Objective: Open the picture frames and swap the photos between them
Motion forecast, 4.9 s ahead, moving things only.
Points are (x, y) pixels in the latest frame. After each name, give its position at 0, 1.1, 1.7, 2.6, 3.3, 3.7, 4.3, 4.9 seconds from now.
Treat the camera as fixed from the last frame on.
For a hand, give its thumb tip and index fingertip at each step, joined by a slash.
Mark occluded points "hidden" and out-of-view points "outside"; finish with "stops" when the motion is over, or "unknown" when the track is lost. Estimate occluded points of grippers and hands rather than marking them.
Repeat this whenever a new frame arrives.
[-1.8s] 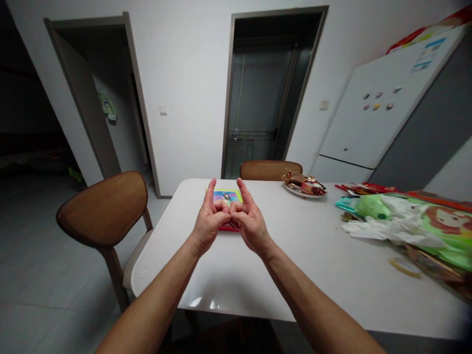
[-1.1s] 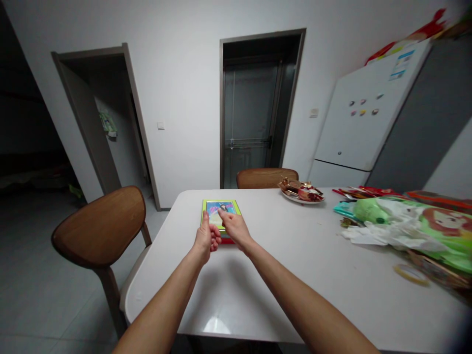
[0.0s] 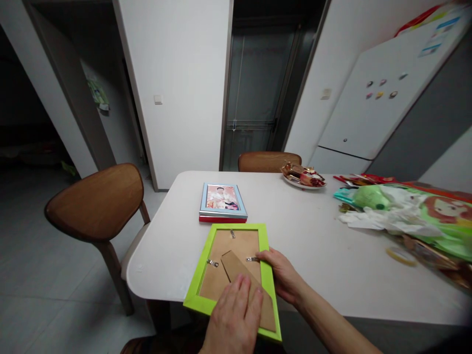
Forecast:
lime green picture frame: (235, 270) (226, 261) (223, 260) (223, 261) (226, 262) (226, 265) (229, 260) (240, 264)
brown backing board with stand: (235, 267) (223, 260) (217, 258) (219, 262) (222, 263) (222, 263) (164, 256) (158, 260)
photo of girl in green dress: hidden hidden hidden hidden hidden hidden (228, 260) (239, 261)
left hand: (251, 313)/(262, 286) (215, 311)/(212, 301) (212, 312)/(211, 299) (212, 311)/(214, 286) (214, 312)/(216, 282) (213, 300)/(210, 271) (152, 261)/(148, 247) (230, 292)/(226, 259)
right hand: (256, 254)/(245, 245) (243, 247)/(240, 242) (226, 286)/(220, 293) (207, 245)/(208, 249) (220, 246)/(221, 241) (230, 264)/(225, 250) (248, 255)/(248, 239) (257, 252)/(260, 231)

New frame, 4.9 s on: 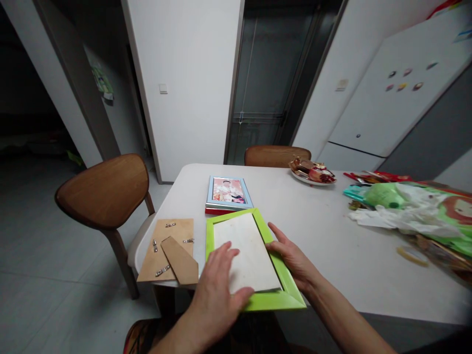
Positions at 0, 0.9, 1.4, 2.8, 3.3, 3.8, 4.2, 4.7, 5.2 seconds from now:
brown backing board with stand: (170, 250) (170, 250) (170, 250) (170, 250) (170, 250) (171, 248) (170, 249) (231, 254) (247, 250)
photo of girl in green dress: (245, 253) (205, 251) (206, 251) (248, 251) (247, 252) (244, 254) (247, 254) (247, 254) hidden
left hand: (238, 282)/(235, 251) (182, 270)/(180, 252) (201, 288)/(207, 262) (233, 288)/(239, 265) (238, 293)/(240, 272) (188, 285)/(192, 259) (156, 281)/(159, 260) (229, 289)/(227, 266) (244, 291)/(242, 274)
right hand: (266, 245)/(268, 224) (269, 242)/(268, 231) (247, 244)/(243, 231) (261, 238)/(251, 223) (257, 236)/(252, 228) (248, 239)/(248, 229) (175, 283)/(179, 259) (262, 283)/(246, 255) (269, 282)/(258, 262)

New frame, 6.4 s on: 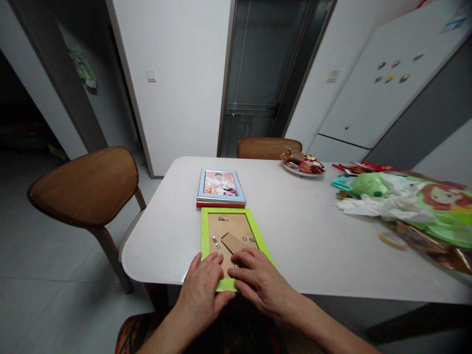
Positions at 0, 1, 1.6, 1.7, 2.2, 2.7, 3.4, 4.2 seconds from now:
lime green picture frame: (232, 246) (228, 247) (229, 248) (229, 248) (234, 250) (277, 235) (313, 231) (311, 235)
photo of girl in green dress: hidden hidden hidden hidden hidden (283, 235) (312, 230) (311, 234)
light blue picture frame: (221, 185) (221, 185) (221, 185) (221, 185) (221, 185) (221, 185) (221, 185) (215, 206)
pink photo of person in white: (221, 184) (221, 184) (221, 184) (221, 184) (221, 184) (221, 184) (221, 184) (215, 205)
left hand: (230, 294)/(227, 275) (228, 297)/(226, 277) (226, 295)/(225, 267) (226, 297)/(225, 267) (237, 300)/(243, 280) (279, 264)/(259, 234) (294, 264)/(292, 245) (207, 216)/(207, 210)
right hand: (237, 283)/(228, 280) (217, 239)/(214, 238) (220, 214)/(223, 214) (220, 214)/(224, 215) (256, 220)/(254, 220) (282, 237)/(279, 226) (328, 226)/(323, 219) (217, 233)/(216, 222)

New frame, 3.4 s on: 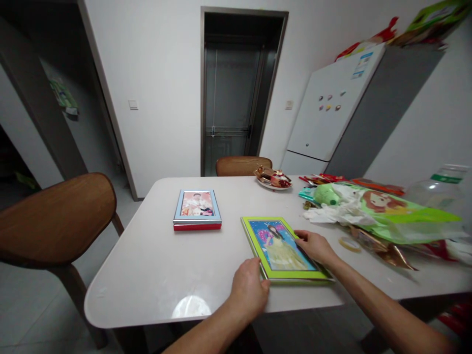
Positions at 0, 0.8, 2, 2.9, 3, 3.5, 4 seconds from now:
light blue picture frame: (197, 206) (190, 229) (205, 281) (202, 276) (204, 275) (201, 273) (199, 274)
brown backing board with stand: hidden hidden (192, 281) (190, 277) (193, 276) (181, 278) (181, 277)
pink photo of person in white: (197, 205) (190, 228) hidden hidden hidden hidden hidden
left hand: (265, 283)/(263, 262) (180, 241)/(181, 235) (196, 342)/(198, 309) (195, 334)/(193, 318) (195, 333)/(193, 318) stops
right hand: (296, 238)/(293, 232) (191, 258)/(190, 247) (224, 272)/(216, 262) (187, 260)/(188, 256) (193, 250)/(195, 249) (202, 278)/(192, 272) (201, 302)/(197, 305)

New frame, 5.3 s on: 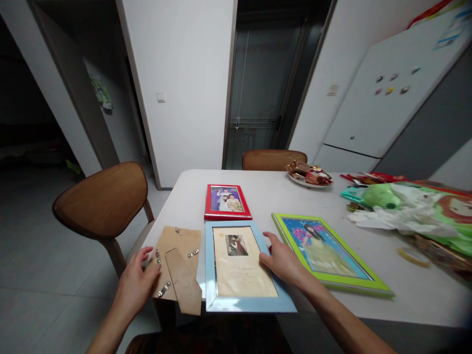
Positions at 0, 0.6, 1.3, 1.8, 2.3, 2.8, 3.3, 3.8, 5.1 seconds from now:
light blue picture frame: (242, 262) (252, 267) (248, 267) (249, 267) (249, 267) (249, 267) (245, 263) (240, 262) (240, 262)
brown backing board with stand: (176, 262) (169, 263) (169, 263) (169, 263) (169, 263) (169, 263) (169, 263) (172, 265) (228, 262)
pink photo of person in white: (240, 261) (241, 251) (206, 261) (201, 252) (243, 254) (249, 260) (246, 261) (243, 262) hidden
left hand: (161, 261)/(157, 249) (245, 288)/(254, 257) (188, 284)/(184, 267) (203, 288)/(214, 255) (217, 264)/(214, 249) (240, 317)/(240, 289) (239, 318)/(244, 301) (167, 306)/(170, 279) (240, 303)/(238, 290)
right hand: (265, 253)/(264, 233) (262, 244)/(268, 224) (261, 251)/(258, 239) (223, 243)/(229, 214) (259, 244)/(250, 227) (260, 242)/(256, 228) (254, 245)/(256, 227) (237, 282)/(231, 268) (264, 285)/(245, 259)

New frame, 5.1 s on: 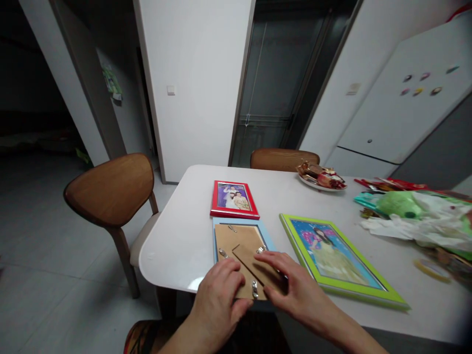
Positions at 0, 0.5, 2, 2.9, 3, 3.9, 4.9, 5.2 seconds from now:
light blue picture frame: (246, 257) (246, 258) (238, 257) (239, 256) (240, 256) (241, 262) (309, 237) (347, 245)
pink photo of person in white: hidden hidden hidden hidden hidden hidden (306, 234) (344, 244)
left hand: (245, 300)/(244, 287) (247, 310)/(243, 294) (233, 306)/(233, 289) (230, 306)/(230, 291) (231, 307)/(230, 291) (230, 316)/(231, 295) (299, 262)/(273, 228) (325, 283)/(325, 251)
right hand: (271, 285)/(252, 258) (263, 279)/(253, 267) (254, 309)/(239, 284) (238, 268)/(225, 261) (228, 256)/(219, 255) (230, 225)/(233, 229) (325, 241)/(311, 233) (363, 244)/(350, 235)

